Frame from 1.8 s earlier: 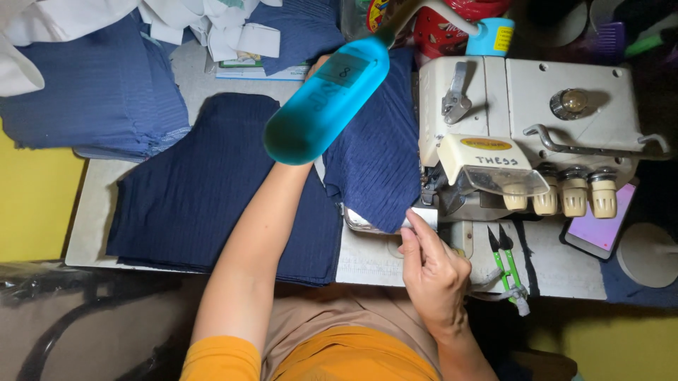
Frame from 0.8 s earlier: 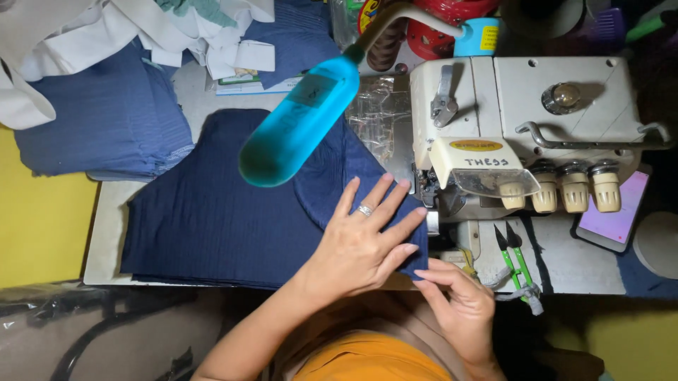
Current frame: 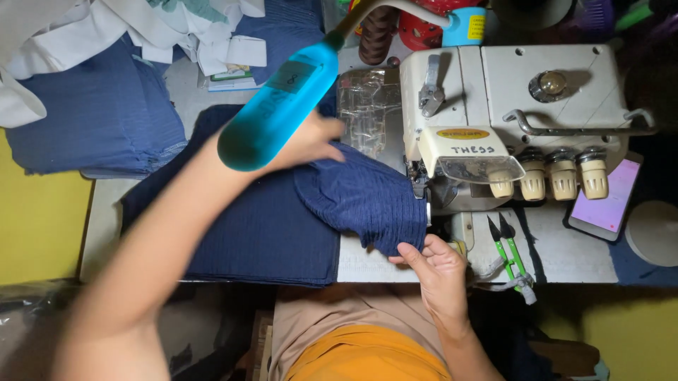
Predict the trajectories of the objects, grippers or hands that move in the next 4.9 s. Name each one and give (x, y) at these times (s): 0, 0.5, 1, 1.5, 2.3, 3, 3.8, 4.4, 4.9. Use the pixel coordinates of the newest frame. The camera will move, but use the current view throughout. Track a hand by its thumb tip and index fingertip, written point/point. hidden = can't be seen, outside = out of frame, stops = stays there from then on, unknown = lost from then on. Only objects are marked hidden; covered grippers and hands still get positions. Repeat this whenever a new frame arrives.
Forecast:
navy fabric garment piece: (355, 196) (338, 190) (354, 207) (355, 206) (362, 211) (350, 211) (342, 195) (337, 159) (319, 158)
left hand: (326, 145)/(309, 133) (240, 157)/(255, 142) (397, 216)/(407, 192) (423, 200)/(413, 196) (415, 194)/(398, 186) (398, 192)/(393, 190) (414, 231)/(422, 202) (403, 200)/(388, 162) (391, 146)/(383, 104)
right hand: (401, 246)/(405, 250) (402, 250)/(400, 243) (410, 253)/(413, 240) (420, 253)/(415, 239) (442, 249)/(425, 238) (396, 258)/(408, 266) (424, 267)/(412, 282) (421, 214)/(416, 240) (491, 269)/(510, 250)

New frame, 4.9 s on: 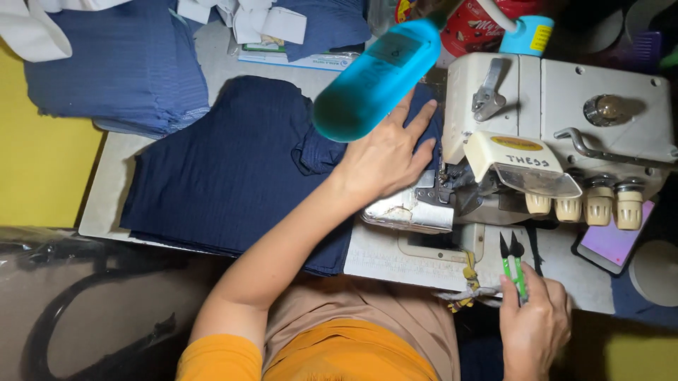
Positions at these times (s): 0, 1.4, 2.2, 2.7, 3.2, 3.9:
navy fabric garment piece: (355, 143) (361, 168) (410, 299) (346, 297) (230, 107) (257, 173)
green-handled thread snips: (513, 267) (524, 259) stops
left hand: (434, 142)/(434, 98) (383, 222)/(394, 224) (325, 361)/(358, 340) (157, 300)/(205, 248) (9, 161)/(1, 116) (235, 200)/(253, 179)
right hand: (503, 280)/(525, 265) (519, 270)/(536, 257) (582, 262)/(595, 270) (572, 378)/(549, 347) (400, 224)/(374, 215) (393, 307)/(374, 293)

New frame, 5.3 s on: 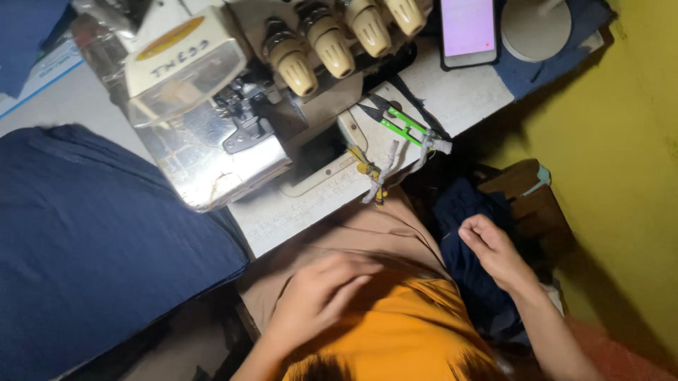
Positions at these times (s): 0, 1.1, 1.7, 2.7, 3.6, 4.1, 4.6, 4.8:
navy fabric garment piece: hidden (309, 246) (252, 278) (223, 375) (305, 293) (264, 296) (135, 324) (103, 269)
left hand: (364, 280)/(378, 266) (311, 274)/(281, 245) (195, 280)/(223, 277) (169, 363)/(176, 364) (271, 315)/(292, 278) (167, 353)/(172, 346) outside outside
right hand: (461, 232)/(461, 236) (278, 220)/(294, 222) (275, 260)/(279, 259) outside (323, 263)/(324, 257) (332, 250)/(335, 247) (322, 263)/(322, 261) (302, 282)/(297, 270)

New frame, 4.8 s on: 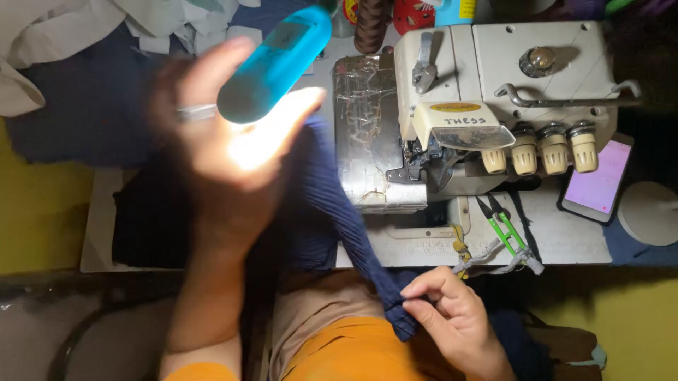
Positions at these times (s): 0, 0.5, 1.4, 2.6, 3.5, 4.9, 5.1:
navy fabric garment piece: (328, 212) (356, 224) (357, 219) (361, 162) (357, 185) (352, 178) (352, 173)
green-handled thread snips: (502, 226) (502, 226) (502, 226) (502, 226) (502, 226) (511, 237) (511, 230)
left hand: (314, 98)/(285, 88) (395, 194)/(396, 178) (403, 198)/(399, 148) (347, 151)/(329, 176) (289, 272)/(301, 279) (313, 269)/(321, 246) (367, 246)/(349, 251)
right hand: (408, 303)/(406, 292) (403, 332)/(416, 342) (409, 330)/(424, 338) (419, 230)/(412, 226) (446, 242)/(446, 232) (489, 235)/(513, 218) (496, 227)/(515, 211)

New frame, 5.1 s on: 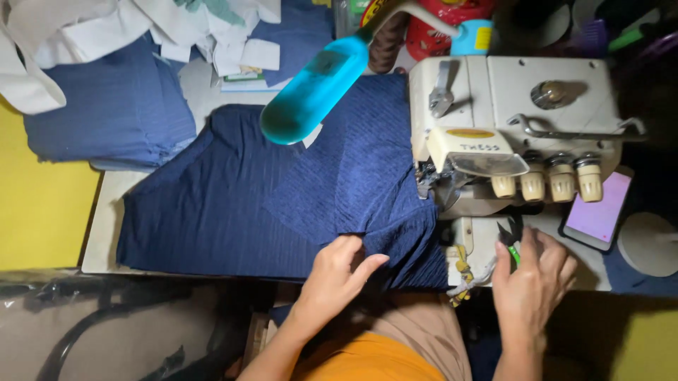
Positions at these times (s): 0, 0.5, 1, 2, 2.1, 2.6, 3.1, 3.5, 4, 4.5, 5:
navy fabric garment piece: (366, 185) (375, 194) (364, 200) (372, 181) (370, 176) (357, 176) (359, 185) (362, 177) (359, 193) (353, 188) (350, 182)
left hand: (377, 256)/(359, 261) (351, 211)/(359, 194) (359, 144)/(367, 120) (396, 154)/(406, 122) (393, 144)/(400, 110) (360, 127)/(344, 126) (417, 236)/(423, 203) (411, 205)/(419, 184) (301, 120)/(279, 71) (324, 170)/(339, 161) (416, 213)/(404, 207)
right hand: (502, 245)/(520, 230) (418, 260)/(417, 234) (415, 273)/(432, 240) (408, 230)/(407, 210) (408, 229)/(408, 210) (379, 227)/(385, 214) (413, 275)/(415, 270) (423, 247)/(424, 244) (405, 246)/(404, 241) (408, 246)/(408, 241) (410, 250)/(415, 245)

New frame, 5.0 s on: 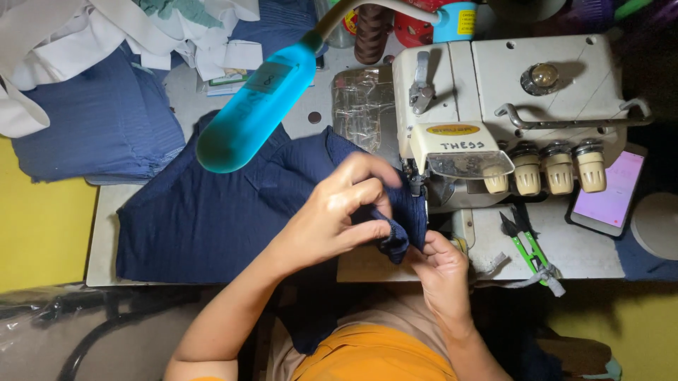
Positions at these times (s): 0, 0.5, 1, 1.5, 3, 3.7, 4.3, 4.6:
navy fabric garment piece: (334, 185) (347, 213) (345, 213) (348, 213) (341, 164) (329, 173) (311, 189) (308, 189)
green-handled thread snips: (524, 246) (524, 246) (524, 246) (524, 246) (524, 246) (530, 246) (398, 200) (402, 216)
left hand: (396, 220)/(384, 213) (408, 195)/(391, 188) (403, 193)/(391, 185) (397, 181)/(387, 179) (395, 188)/(388, 156) (353, 106)/(329, 132) (319, 171)/(310, 168) (314, 166)/(312, 159)
right hand: (404, 250)/(409, 244) (448, 236)/(416, 226) (432, 243)/(415, 237) (405, 257)/(418, 234) (433, 229)/(424, 212) (524, 262)/(541, 244) (392, 203)/(400, 188) (400, 216)/(405, 204)

